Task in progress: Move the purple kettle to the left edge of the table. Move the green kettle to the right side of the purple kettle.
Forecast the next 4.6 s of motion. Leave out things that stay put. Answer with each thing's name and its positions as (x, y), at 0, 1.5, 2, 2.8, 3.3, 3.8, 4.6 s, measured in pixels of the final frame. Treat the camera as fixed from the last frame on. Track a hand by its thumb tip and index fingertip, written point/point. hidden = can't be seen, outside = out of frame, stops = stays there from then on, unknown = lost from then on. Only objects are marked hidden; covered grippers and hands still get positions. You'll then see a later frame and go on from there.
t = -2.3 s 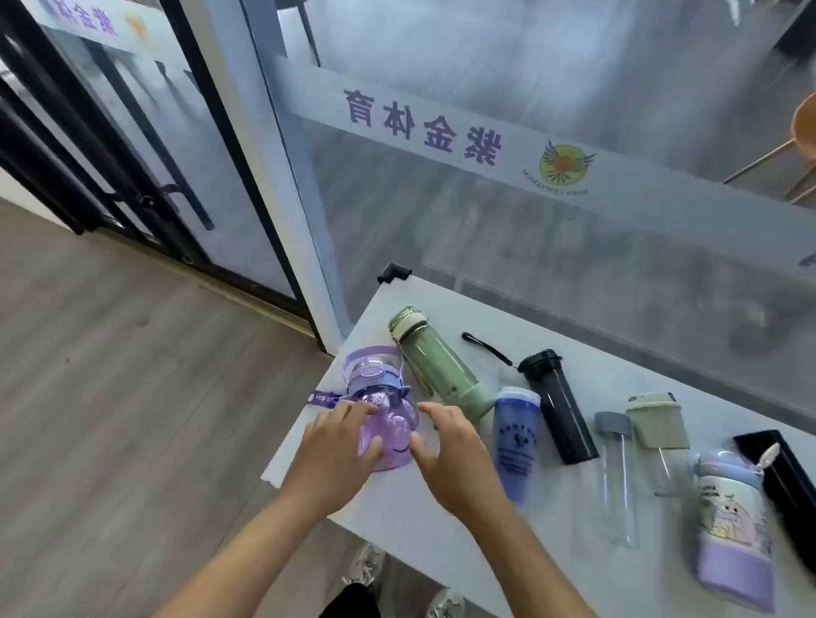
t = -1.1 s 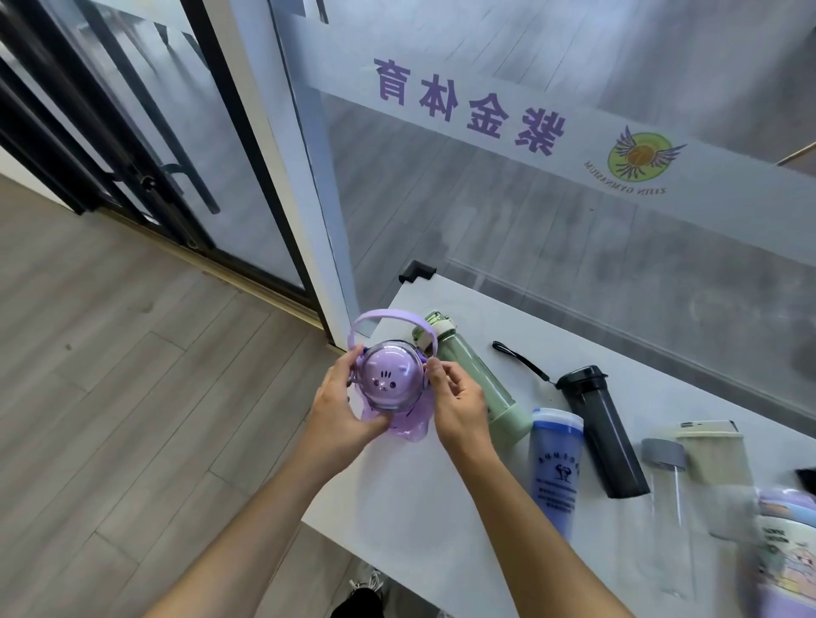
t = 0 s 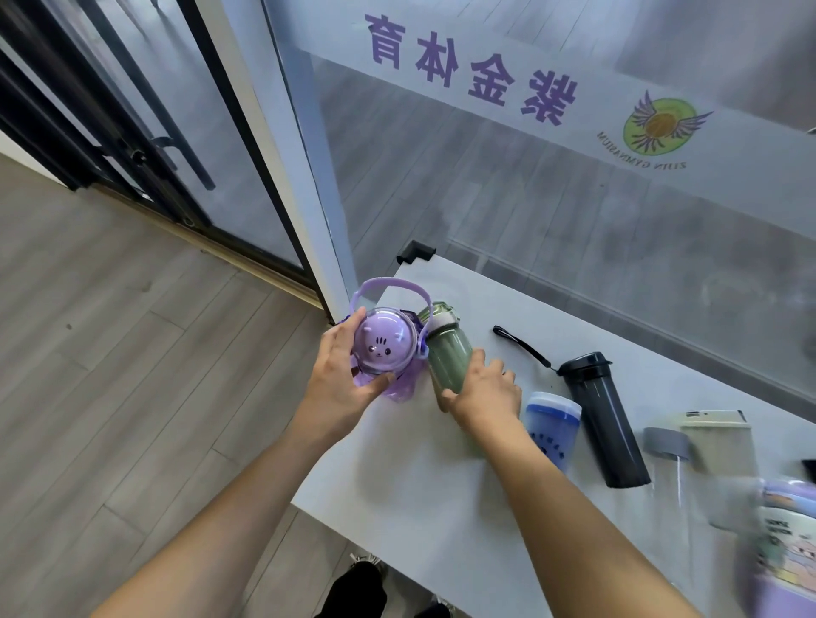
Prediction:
purple kettle with handle: (386, 347) (446, 259) stops
green water bottle: (450, 357) (472, 411) (472, 411) (481, 380) (528, 311) (540, 285) (541, 277)
left hand: (395, 375)/(365, 310) (447, 277)/(433, 212) (427, 349)/(416, 314) (468, 361)/(467, 335) (484, 334)/(507, 291) (457, 365)/(465, 331) (461, 403)/(469, 369)
right hand: (445, 392)/(479, 362) (468, 270)/(474, 237) (486, 344)/(502, 331) (480, 337)/(501, 323) (510, 312)/(550, 272) (519, 293)/(564, 252) (525, 284)/(578, 247)

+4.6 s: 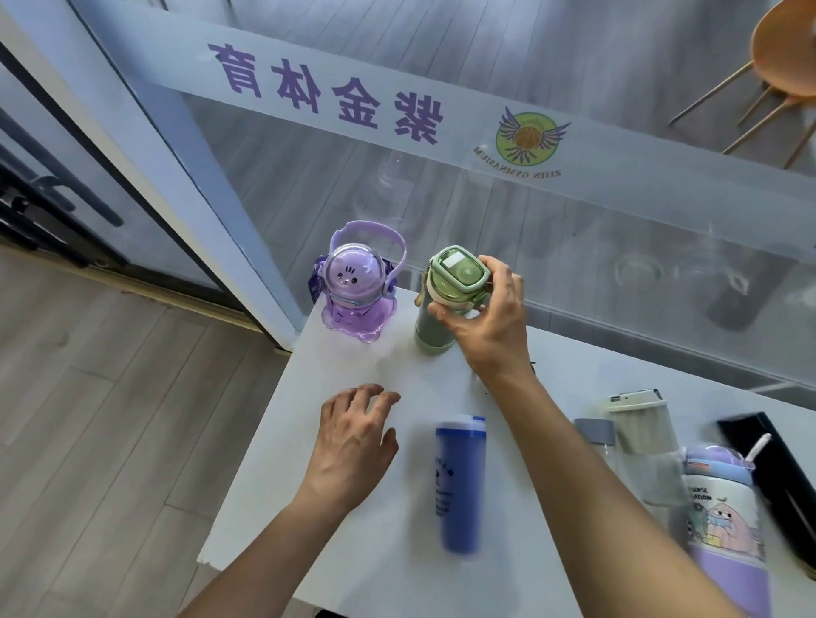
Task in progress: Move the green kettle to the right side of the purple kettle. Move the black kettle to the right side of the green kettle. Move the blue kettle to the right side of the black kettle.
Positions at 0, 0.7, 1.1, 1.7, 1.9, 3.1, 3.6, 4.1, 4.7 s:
black bottle with wrist strap: (523, 414) (521, 420) (545, 345) (522, 332) stops
blue tumbler with pale lid: (460, 483) (467, 481) (465, 482) (467, 482) (466, 481) (533, 458) (588, 388) (592, 352) (595, 356)
left hand: (387, 437)/(393, 400) (474, 515)/(480, 444) (474, 513)/(479, 442) (473, 514)/(478, 443) (472, 514)/(479, 444) (538, 516)/(516, 450) (521, 417)/(546, 367) (505, 375)/(549, 314) (528, 375)/(550, 318)
right hand: (430, 308)/(478, 262) (493, 389)/(526, 373) (530, 334)/(572, 308) (505, 339)/(542, 306) (505, 338)/(543, 303) (559, 480)/(581, 424) (593, 408)/(622, 358) (582, 370)/(611, 325) (581, 378)/(624, 327)

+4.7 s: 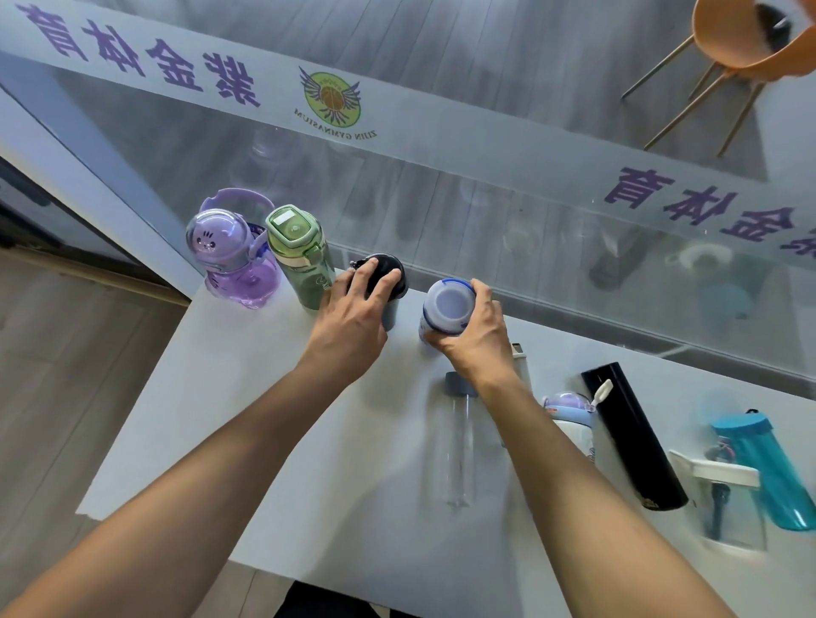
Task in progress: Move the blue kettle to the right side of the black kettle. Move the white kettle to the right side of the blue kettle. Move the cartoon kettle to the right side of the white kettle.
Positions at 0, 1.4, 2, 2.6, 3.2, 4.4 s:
clear cup with cream sleeve and lid: (520, 366) (523, 341) stops
purple and white cartoon bottle: (573, 427) (573, 427) (573, 427) (565, 463) (561, 461) (589, 466)
left hand: (370, 328)/(389, 274) (431, 370)/(460, 312) (431, 370)/(460, 312) (445, 368)/(458, 331) (515, 448)/(522, 415) (606, 467)/(603, 395)
right hand: (423, 330)/(470, 283) (500, 357)/(542, 323) (497, 353)/(539, 319) (566, 405)/(594, 375) (574, 413)/(603, 400) (611, 446)/(618, 412)

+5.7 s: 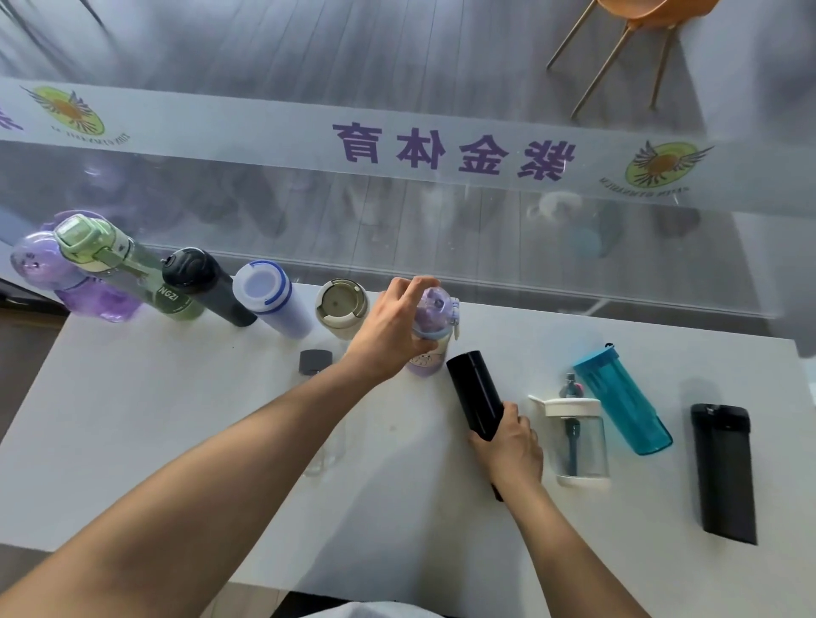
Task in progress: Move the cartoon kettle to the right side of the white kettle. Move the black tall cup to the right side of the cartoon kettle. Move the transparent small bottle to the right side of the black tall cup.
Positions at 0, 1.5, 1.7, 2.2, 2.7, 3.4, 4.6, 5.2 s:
tall glossy black cup: (482, 408) (509, 337) (509, 333) stops
slim transparent bottle with gray cap: (319, 408) (319, 408) (319, 408) (319, 408) (319, 408) (306, 399) (484, 456) (500, 457)
small teal bottle: (624, 400) (624, 400) (624, 400) (624, 400) (624, 400) (624, 400) (633, 396) (653, 442)
left hand: (433, 348)/(436, 288) (405, 373)/(431, 311) (403, 374)/(432, 310) (419, 362)/(430, 313) (418, 346)/(427, 287) (332, 429)/(317, 376) (500, 504)/(494, 445) (525, 502)/(512, 437)
right hand: (472, 430)/(502, 411) (483, 354)/(521, 329) (483, 350)/(522, 317) (484, 351)/(525, 319) (483, 346)/(523, 314) (491, 409)/(526, 386) (622, 413)/(634, 387) (623, 458)/(655, 433)

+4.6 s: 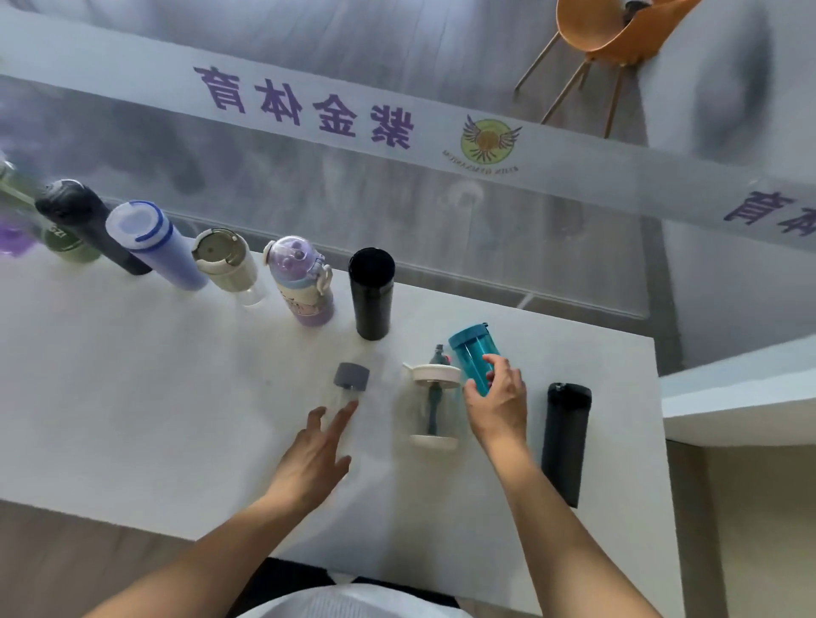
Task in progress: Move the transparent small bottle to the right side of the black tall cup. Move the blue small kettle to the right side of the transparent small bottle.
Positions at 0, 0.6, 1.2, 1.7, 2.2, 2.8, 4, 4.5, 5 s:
slim transparent bottle with gray cap: (342, 410) (361, 412) (369, 399) (440, 349) (451, 305) (443, 311) stops
small teal bottle: (481, 363) (496, 407) (497, 419) (497, 419) (497, 419) (497, 419) (505, 329) stops
white-lidded cup with straw: (435, 404) (435, 404) (434, 412) (432, 424) stops
left hand: (347, 455)/(350, 399) (371, 454)/(368, 394) (372, 443)/(374, 378) (427, 407)/(419, 335) (427, 444)/(436, 393) stops
right hand: (470, 378)/(486, 357) (473, 423)/(509, 405) (429, 394)/(429, 371) (437, 321)/(453, 309) (441, 306)/(458, 270) (431, 316)/(448, 277) (496, 327)/(531, 296) (493, 334)/(526, 294) (493, 328)/(538, 293)

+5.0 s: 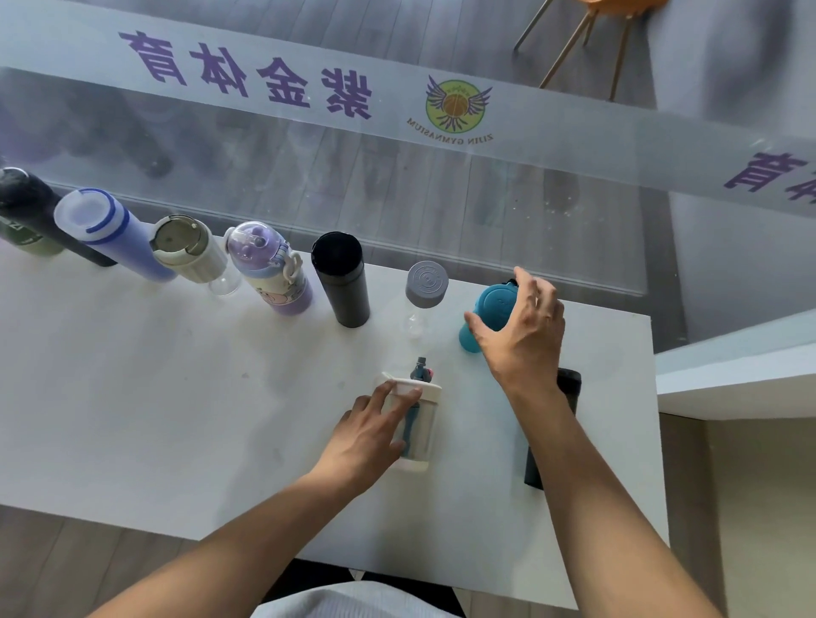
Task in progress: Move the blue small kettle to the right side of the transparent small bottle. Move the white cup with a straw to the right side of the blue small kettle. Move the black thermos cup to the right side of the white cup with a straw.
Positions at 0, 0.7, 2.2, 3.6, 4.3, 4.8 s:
white-lidded cup with straw: (411, 422) (408, 418) (651, 409) (571, 338) stops
black flip-top thermos: (553, 427) (553, 427) (608, 438) (586, 457) (722, 420) (717, 366)
left hand: (400, 438)/(415, 384) (349, 461)/(358, 427) (554, 484)/(572, 441) (525, 497)/(549, 469) (576, 477)/(596, 443) (566, 452)/(570, 425)
right hand: (471, 314)/(519, 274) (388, 388)/(434, 370) (634, 421)/(683, 383) (554, 423)/(564, 414) (651, 406)/(690, 365) (656, 362)/(701, 321)

